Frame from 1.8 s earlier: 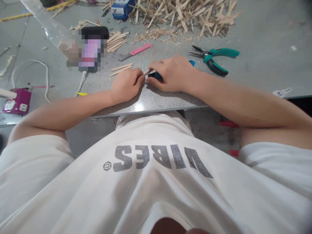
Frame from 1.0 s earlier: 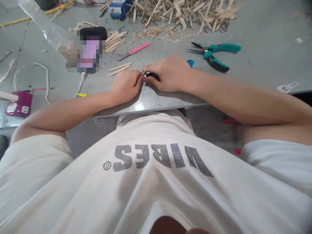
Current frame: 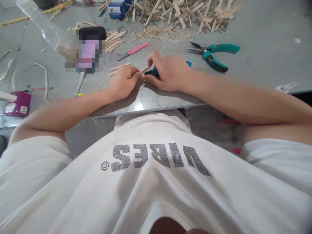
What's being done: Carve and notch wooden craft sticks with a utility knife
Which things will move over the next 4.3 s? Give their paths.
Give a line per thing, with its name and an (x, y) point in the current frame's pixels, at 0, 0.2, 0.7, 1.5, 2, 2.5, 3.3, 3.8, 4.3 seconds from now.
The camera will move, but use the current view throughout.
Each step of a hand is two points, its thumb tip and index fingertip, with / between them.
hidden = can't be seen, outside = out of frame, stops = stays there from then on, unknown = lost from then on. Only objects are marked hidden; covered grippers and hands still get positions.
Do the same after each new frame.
blue utility knife: (166, 70) (167, 69) (168, 69) (163, 72) (162, 76) (161, 76) (161, 76) (168, 72) (169, 73)
wooden craft stick: (144, 70) (145, 70) (145, 71) (144, 75) (144, 83) stops
left hand: (139, 74)/(140, 84) (138, 74)/(140, 84) (139, 74)/(141, 83) (138, 81)/(140, 85) (141, 83)/(137, 92) (141, 82)/(138, 89) (140, 83)/(137, 89) (141, 85)/(138, 92) (140, 84)/(140, 91)
right hand: (144, 77)/(145, 64) (144, 77)/(146, 67) (145, 77)/(144, 76) (151, 79)/(149, 72) (150, 81)/(153, 80) (147, 82)/(156, 80) (147, 83)/(154, 82) (148, 84)/(157, 84) (150, 81)/(157, 81)

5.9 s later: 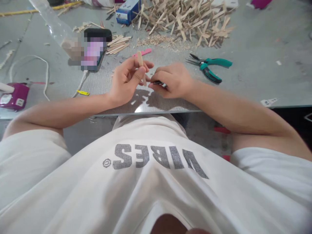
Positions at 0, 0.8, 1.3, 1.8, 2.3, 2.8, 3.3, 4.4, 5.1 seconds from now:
blue utility knife: (163, 83) (160, 93) (184, 76) (193, 87) (200, 92) (197, 89) (195, 86) (194, 85) (195, 83)
wooden craft stick: (141, 66) (140, 79) (142, 83) (142, 84) (148, 88) (154, 91) stops
left hand: (146, 63)/(142, 74) (148, 85)/(144, 92) (150, 88)/(145, 95) (146, 89)/(143, 96) (146, 94)/(143, 104) (150, 99)/(148, 105) (152, 99)/(148, 107) (153, 96)/(147, 105) (153, 95)/(149, 103)
right hand: (146, 87)/(148, 83) (147, 97)/(146, 91) (174, 78)/(166, 79) (179, 68)/(181, 63) (161, 84)/(165, 89) (156, 90)/(164, 90) (153, 90)/(164, 91) (152, 87)/(163, 88) (154, 85)/(166, 88)

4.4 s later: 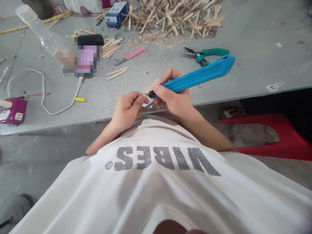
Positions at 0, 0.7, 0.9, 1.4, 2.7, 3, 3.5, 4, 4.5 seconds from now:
blue utility knife: (193, 78) (193, 76) (193, 76) (193, 75) (189, 72) (189, 72) (191, 72) (190, 73) (188, 73)
right hand: (149, 85)/(161, 85) (151, 83)/(163, 85) (150, 83)/(163, 85) (144, 85)/(160, 86) (146, 76)/(164, 84) (148, 76)/(164, 83) (147, 76)/(164, 84) (150, 78)/(164, 84) (147, 80)/(162, 85)

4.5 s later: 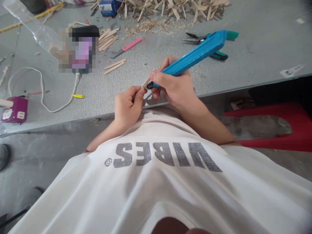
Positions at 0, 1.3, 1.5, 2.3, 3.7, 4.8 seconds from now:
blue utility knife: (188, 60) (199, 61) (196, 65) (180, 78) (173, 94) (170, 99)
wooden craft stick: (148, 80) (144, 96) (143, 98) (143, 101) (146, 105) (145, 105)
left hand: (145, 87)/(146, 95) (135, 94)/(138, 99) (134, 95)/(136, 99) (128, 98)/(133, 100) (145, 114)/(138, 98) (145, 113)/(138, 97)
right hand: (144, 71)/(161, 77) (156, 55)/(170, 71) unknown

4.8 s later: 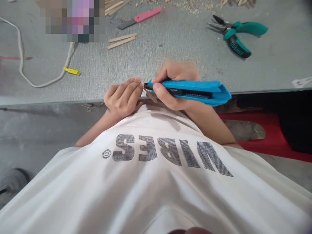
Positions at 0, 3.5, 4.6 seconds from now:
blue utility knife: (188, 91) (197, 104) (193, 100)
left hand: (149, 104)/(142, 85) (147, 98)/(142, 90) (148, 97)/(142, 91)
right hand: (150, 88)/(155, 89) (223, 108)/(187, 103) (202, 98)/(186, 103)

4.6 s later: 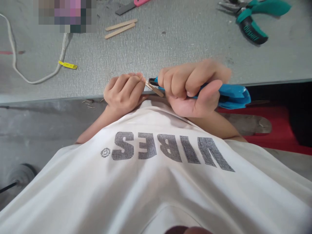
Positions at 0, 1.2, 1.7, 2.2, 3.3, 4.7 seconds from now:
blue utility knife: (202, 91) (195, 98) (209, 74) (213, 82) (216, 87) (209, 90)
left hand: (150, 91)/(143, 86) (152, 97)/(145, 84) (150, 96)/(140, 79) (152, 93)/(141, 78) (153, 88)/(142, 87) (152, 91)/(142, 88)
right hand: (218, 86)/(192, 97) (212, 103)/(184, 103) unknown

